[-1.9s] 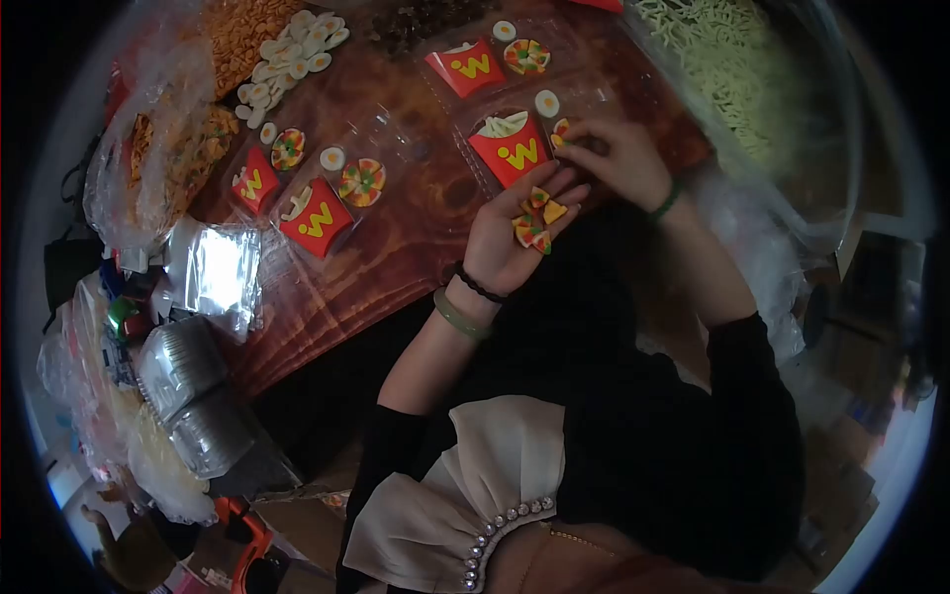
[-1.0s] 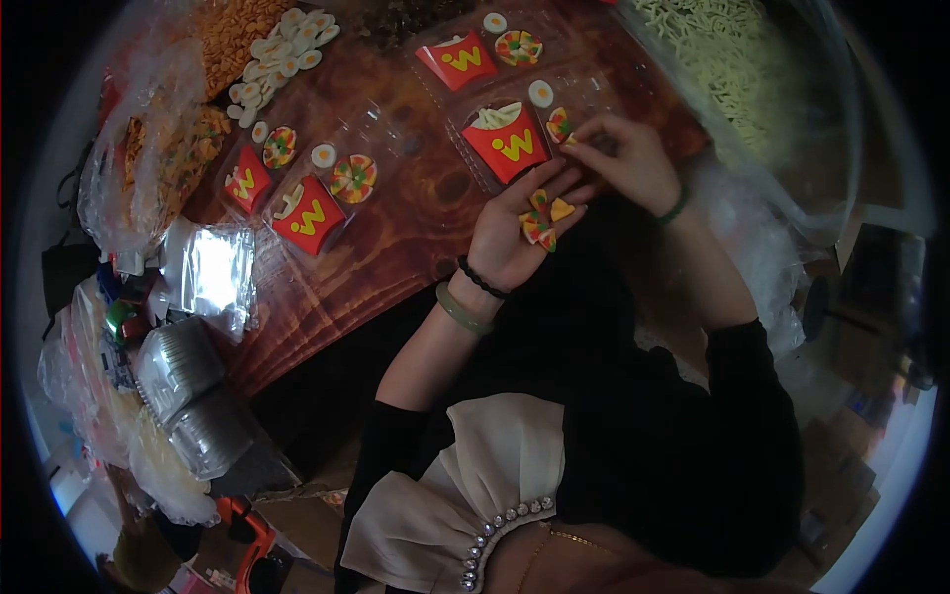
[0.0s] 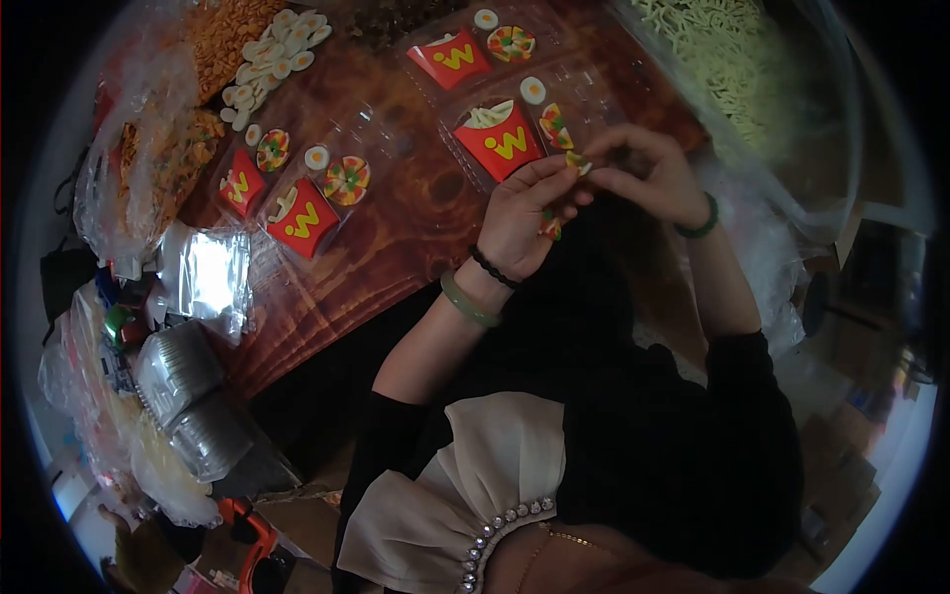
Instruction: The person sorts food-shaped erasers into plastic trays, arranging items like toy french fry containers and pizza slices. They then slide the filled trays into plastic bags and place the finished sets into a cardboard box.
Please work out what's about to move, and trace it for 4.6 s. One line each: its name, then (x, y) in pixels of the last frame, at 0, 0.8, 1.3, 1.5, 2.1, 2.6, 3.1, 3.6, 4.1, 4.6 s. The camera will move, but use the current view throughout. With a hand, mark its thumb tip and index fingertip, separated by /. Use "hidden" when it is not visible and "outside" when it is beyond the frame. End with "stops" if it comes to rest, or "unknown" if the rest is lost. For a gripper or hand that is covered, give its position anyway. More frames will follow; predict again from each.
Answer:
handful of pizza slice erasers: (551, 226) (550, 213) (549, 216) (548, 215) (539, 199) (536, 201) (403, 170) hidden hidden hidden
pizza slice eraser: (579, 163) (575, 148) (572, 140) (572, 140) (572, 140) (572, 140) hidden hidden hidden hidden
pizza slice eraser: (542, 187) (552, 185) (580, 125) (575, 129) hidden hidden hidden hidden hidden hidden
clear bag of orange burger erasers: hidden hidden hidden hidden hidden hidden hidden (166, 39) (166, 39) (189, 17)
left hand: (560, 167)/(570, 158) (531, 154)/(577, 149) (534, 153)/(580, 155) (530, 149)/(576, 150) (529, 150)/(559, 138) (529, 154)/(557, 141) (374, 119)/(401, 96) (111, 150)/(123, 138) (88, 134)/(87, 129) (141, 20)/(140, 22)
right hand: (602, 173)/(592, 162) (578, 173)/(569, 161) (592, 115)/(588, 105) (583, 123)/(579, 112) (581, 133)/(584, 123) (577, 118)/(573, 105) (620, 111)/(616, 91) (631, 111)/(627, 91) (630, 114)/(623, 95) (630, 119)/(625, 102)

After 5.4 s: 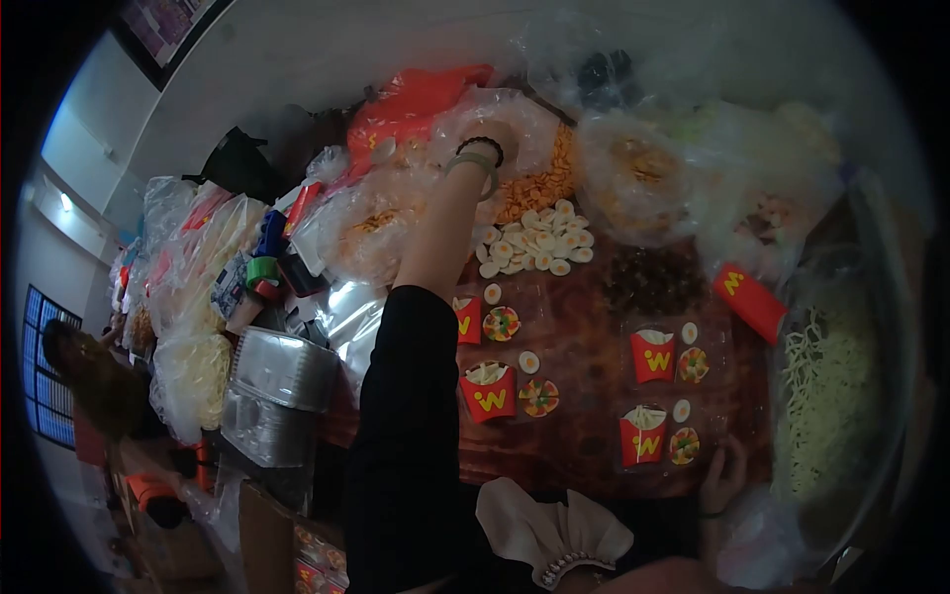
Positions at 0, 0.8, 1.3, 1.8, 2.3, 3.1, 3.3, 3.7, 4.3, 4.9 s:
handful of orange burger erasers: hidden hidden hidden (531, 302) (524, 376) (565, 439) (585, 460) (600, 471) (565, 431) (522, 418)
clear bag of orange burger erasers: (508, 148) (482, 146) (501, 141) (491, 190) hidden hidden hidden hidden hidden hidden
left hand: (500, 142)/(497, 135) (458, 128)/(457, 119) (477, 112)/(479, 113) (523, 265)/(529, 267) (508, 344)/(526, 348) (577, 408)/(586, 399) (606, 429)/(615, 420) (621, 440)/(633, 447) (567, 406)/(589, 404) (511, 387)/(526, 385)
right hand: (722, 451)/(728, 438) (718, 449)/(727, 437) (717, 449)/(720, 442) (651, 424)/(655, 404) (541, 418)/(542, 409) (593, 424)/(597, 417) (643, 439)/(645, 434) (641, 448)/(649, 444) (761, 528)/(770, 519) (516, 426)/(503, 418)

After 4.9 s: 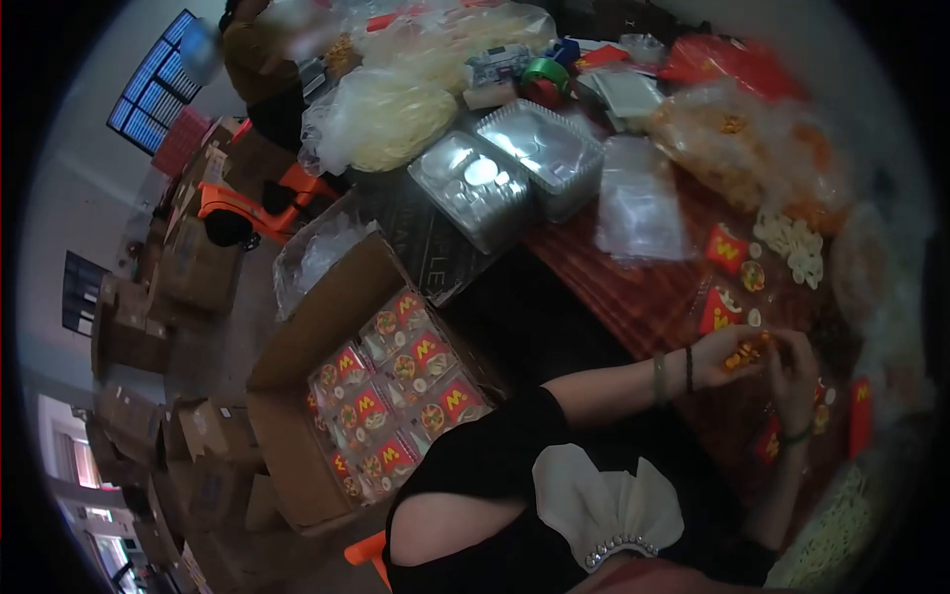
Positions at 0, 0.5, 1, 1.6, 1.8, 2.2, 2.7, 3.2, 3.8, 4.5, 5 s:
handful of orange burger erasers: (742, 355) (727, 336) (724, 312) (733, 302) (733, 312) (733, 365) (718, 382) (721, 384) (713, 383) (718, 376) (744, 363)
orange burger eraser: hidden (807, 294) (773, 250) (770, 255) stops
orange burger eraser: hidden hidden hidden hidden hidden hidden (768, 327) (832, 346) (774, 332) (771, 329) (768, 327)
left hand: (755, 325)/(764, 333) (750, 308)/(758, 314) (728, 277)/(750, 294) (736, 267)/(758, 276) (739, 276)/(760, 291) (746, 328)/(765, 347) (734, 353)/(751, 366) (739, 358)/(755, 370) (731, 359)/(747, 369) (736, 347)/(747, 355) (758, 339)/(775, 343)
right hand: (771, 352)/(772, 338) (807, 299)/(807, 296) (771, 254)/(774, 251) (770, 260)/(768, 250) (759, 298)/(754, 287) (754, 352)/(752, 342) (772, 323)/(774, 323) (838, 352)/(833, 343) (777, 331)/(776, 329) (775, 329)/(776, 321) (749, 387)/(754, 371)

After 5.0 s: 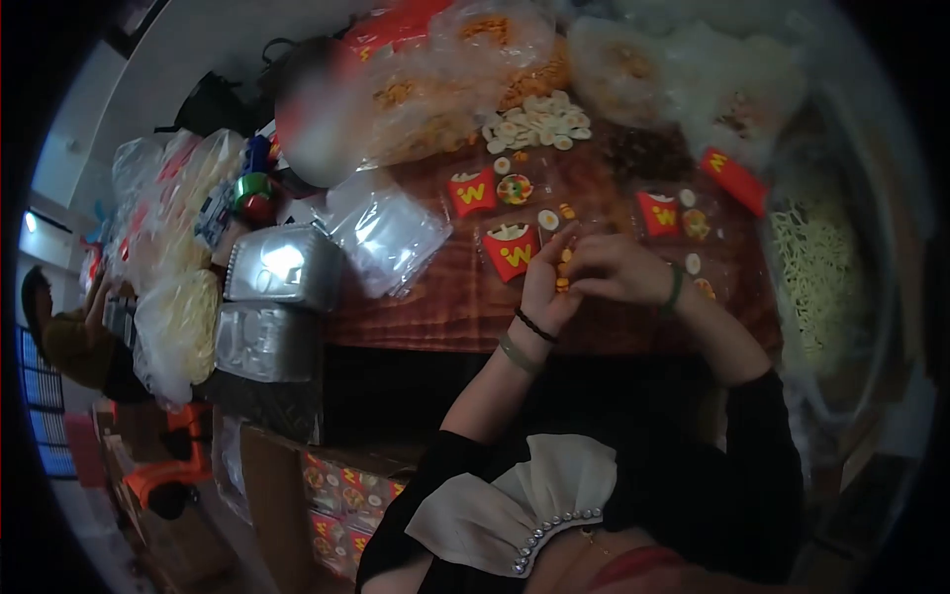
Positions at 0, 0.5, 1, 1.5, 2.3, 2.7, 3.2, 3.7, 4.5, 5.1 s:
handful of orange burger erasers: (566, 267) (600, 260) (643, 261) (645, 248) (663, 255) (680, 303) (675, 325) (655, 301) hidden hidden
orange burger eraser: hidden hidden hidden hidden hidden (721, 261) (714, 260) (701, 259) stops
clear bag of orange burger erasers: (497, 45) (497, 45) (497, 45) (497, 45) (497, 45) (497, 45) (497, 45) (497, 45) (497, 45) (477, 52)
left hand: (559, 237)/(579, 223) (599, 232)/(619, 225) (639, 236)/(655, 235) (642, 225)/(659, 222) (660, 228)/(681, 223) (684, 280)/(702, 281) (686, 303)/(697, 302) (656, 275)/(675, 274) (482, 10)/(480, 16) (474, 35)/(459, 38)
right hand: (579, 289)/(570, 273) (619, 278)/(615, 264) (702, 197)/(708, 193) (697, 194)/(699, 193) (683, 251)/(679, 238) (724, 273)/(723, 263) (717, 258)/(719, 254) (730, 288)/(737, 254) (732, 303)/(743, 271) (729, 304)/(735, 282)

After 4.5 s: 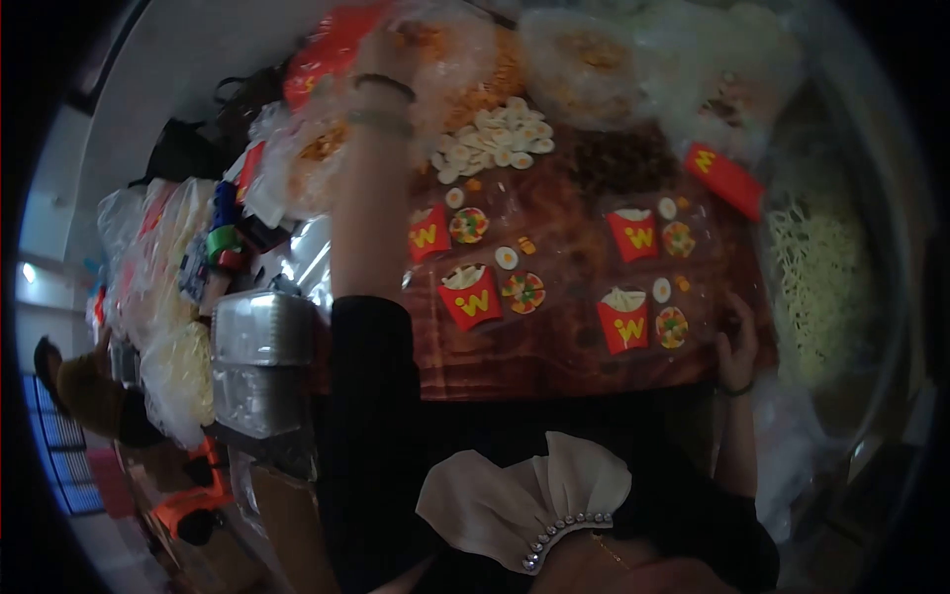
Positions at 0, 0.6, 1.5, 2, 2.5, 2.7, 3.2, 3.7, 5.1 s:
handful of hot dog erasers: hidden hidden hidden hidden (597, 69) (654, 162) (633, 301) (651, 303) (646, 359)
hot dog eraser: hidden hidden hidden hidden hidden hidden (719, 234) (694, 218) (697, 218)
clear bag of orange burger erasers: (450, 56) (429, 61) (438, 56) stops
left hand: (408, 24)/(407, 31) (418, 45)/(404, 51) (597, 73)/(590, 64) (570, 32)/(568, 39) (586, 52)/(592, 50) (646, 126)/(661, 130) (633, 267)/(649, 271) (644, 270)/(671, 276) (653, 337)/(671, 337)
right hand: (718, 333)/(732, 296) (715, 333)/(723, 308) (716, 336)/(723, 310) (717, 336)/(722, 311) (739, 314)/(745, 299) (737, 257)/(743, 237) (724, 240)/(725, 231) (697, 218)/(699, 211) (690, 304)/(693, 299)

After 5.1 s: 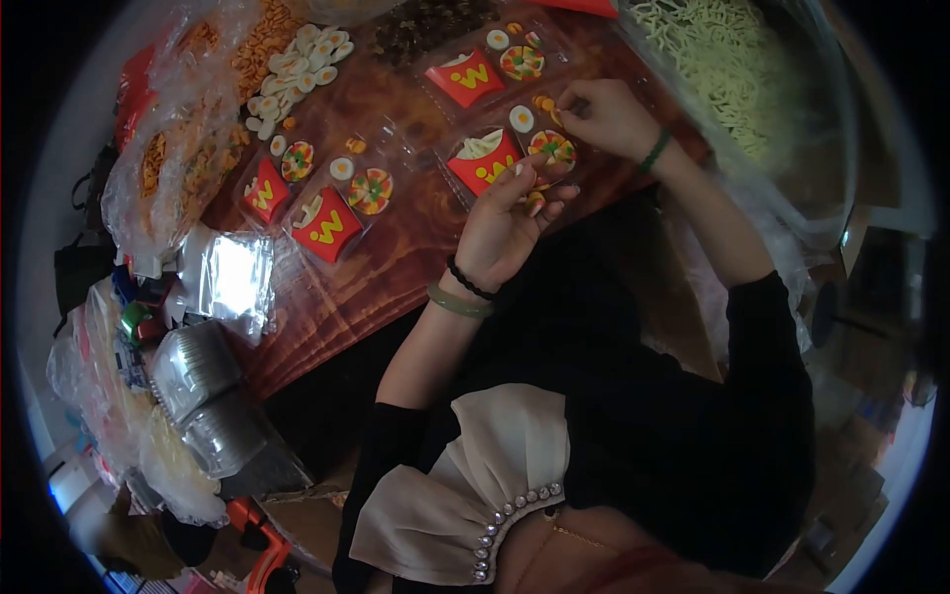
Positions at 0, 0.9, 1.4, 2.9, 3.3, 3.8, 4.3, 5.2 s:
handful of hot dog erasers: (530, 193) (409, 203) (326, 225) (374, 239) (330, 83) hidden hidden hidden
hot dog eraser: hidden (384, 181) (283, 135) (298, 130) stops
handful of dark brown erasers: hidden hidden hidden hidden hidden hidden (409, 8) (362, 22)
left hand: (522, 164)/(550, 156) (371, 175)/(416, 164) (294, 209)/(324, 184) (351, 232)/(364, 204) (305, 62)/(324, 50) outside (405, 19)/(401, 3) (336, 17)/(343, 6)
right hand: (563, 117)/(566, 111) (408, 176)/(397, 170) (294, 146)/(297, 135) (374, 157)/(376, 147) (396, 78)/(393, 64) (435, 17)/outside outside outside/(381, 7)

